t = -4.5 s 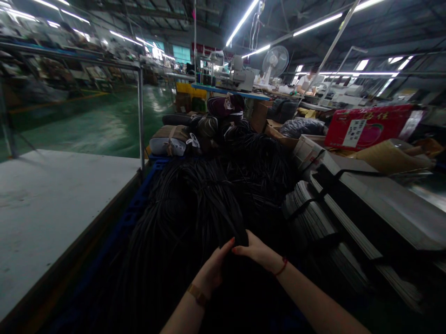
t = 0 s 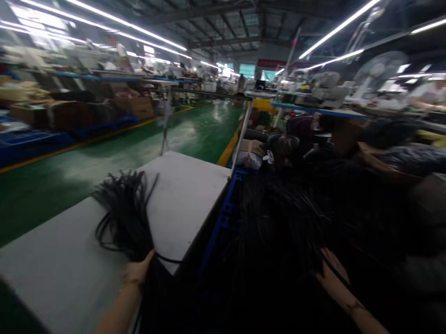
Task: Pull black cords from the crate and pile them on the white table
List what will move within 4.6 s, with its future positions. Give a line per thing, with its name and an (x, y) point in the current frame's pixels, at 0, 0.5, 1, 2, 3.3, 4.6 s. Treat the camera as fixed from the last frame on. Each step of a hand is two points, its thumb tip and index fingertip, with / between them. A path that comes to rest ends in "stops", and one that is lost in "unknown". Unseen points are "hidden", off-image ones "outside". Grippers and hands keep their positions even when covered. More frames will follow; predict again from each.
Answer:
right hand: (320, 270)/(320, 250) outside/(382, 307) outside outside outside outside

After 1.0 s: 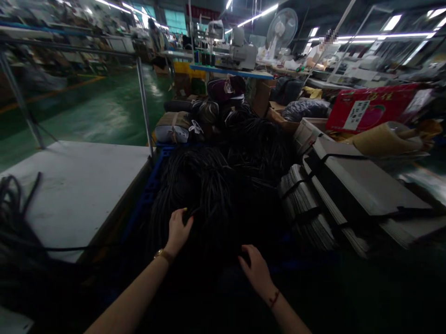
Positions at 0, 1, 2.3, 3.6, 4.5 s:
small bunch of black cords: hidden (238, 214) (129, 245) (81, 254) (126, 213)
left hand: (195, 217)/(191, 209) (234, 213)/(228, 222) (118, 263)/(137, 261) (49, 250)/(52, 251) (127, 233)/(142, 235)
right hand: (240, 260)/(239, 248) (252, 219)/(245, 222) (150, 209)/(152, 212) (116, 259)/(127, 257) (140, 178)/(139, 175)

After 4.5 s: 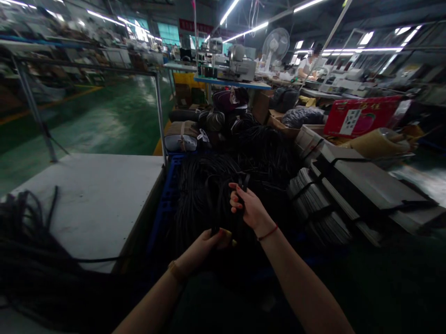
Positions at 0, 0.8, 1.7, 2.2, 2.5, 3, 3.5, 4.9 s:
small bunch of black cords: (223, 215) (219, 222) (203, 233) (187, 225) (177, 220) (211, 233) (256, 238) hidden
left hand: (225, 231)/(229, 232) (219, 220)/(224, 223) (203, 232)/(204, 242) unknown
right hand: (236, 187)/(231, 186) (225, 203)/(220, 207) (240, 228)/(234, 228) (246, 250)/(252, 243) (258, 245)/(254, 249) (268, 235)/(267, 241) (266, 208)/(262, 211) (250, 247)/(251, 245)

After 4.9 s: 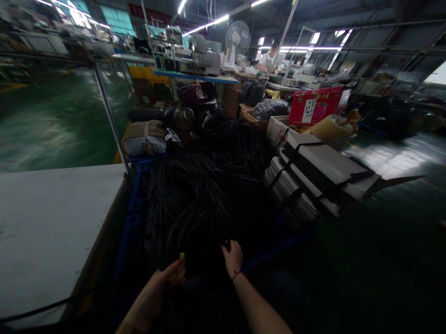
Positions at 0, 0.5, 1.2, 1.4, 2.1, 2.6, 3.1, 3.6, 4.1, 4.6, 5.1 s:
small bunch of black cords: hidden (196, 249) (157, 237) (160, 238) (159, 240) (191, 262) (199, 262) (207, 261) (194, 257) (200, 258) (213, 259)
right hand: (225, 245)/(226, 243) (221, 238)/(219, 244) (229, 240)/(231, 236) (230, 242)/(231, 241) (235, 241)/(236, 240) (243, 235)/(244, 234) (244, 234)/(244, 237) (243, 230)/(243, 232) (250, 230)/(250, 227) (237, 242)/(239, 241) (224, 263)/(222, 255)

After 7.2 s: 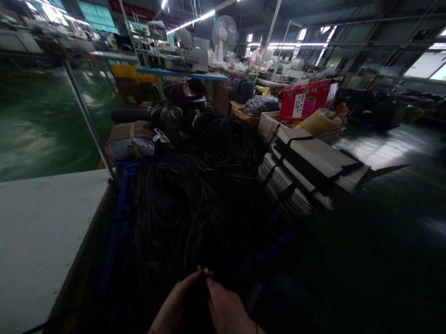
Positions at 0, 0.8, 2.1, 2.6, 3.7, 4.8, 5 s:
left hand: (201, 273)/(206, 271) (200, 274)/(200, 279) (202, 272)/(204, 274) (201, 273)/(203, 275) (202, 271)/(203, 272) (207, 268)/(208, 271) (205, 268)/(207, 269)
right hand: (211, 298)/(205, 275) (230, 259)/(236, 264) (221, 250)/(224, 247) (225, 247)/(226, 247) (228, 239)/(228, 236) (230, 237)/(233, 232) (231, 238)/(232, 237)

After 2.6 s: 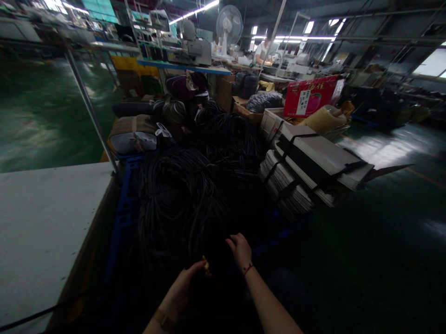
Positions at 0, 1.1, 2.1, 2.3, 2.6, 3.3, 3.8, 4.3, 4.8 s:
left hand: (206, 262)/(208, 265) (207, 261)/(208, 262) (212, 259)/(212, 261) (210, 258)/(211, 259) (212, 258)/(214, 260) (210, 258)/(212, 259) (196, 257)/(200, 262) stops
right hand: (229, 239)/(229, 240) (231, 232)/(231, 229) (233, 230)/(235, 226) (234, 231)/(234, 230) (238, 227)/(237, 227) (226, 277)/(227, 283) (229, 229)/(229, 224) (230, 229)/(228, 231) (231, 230)/(231, 228)

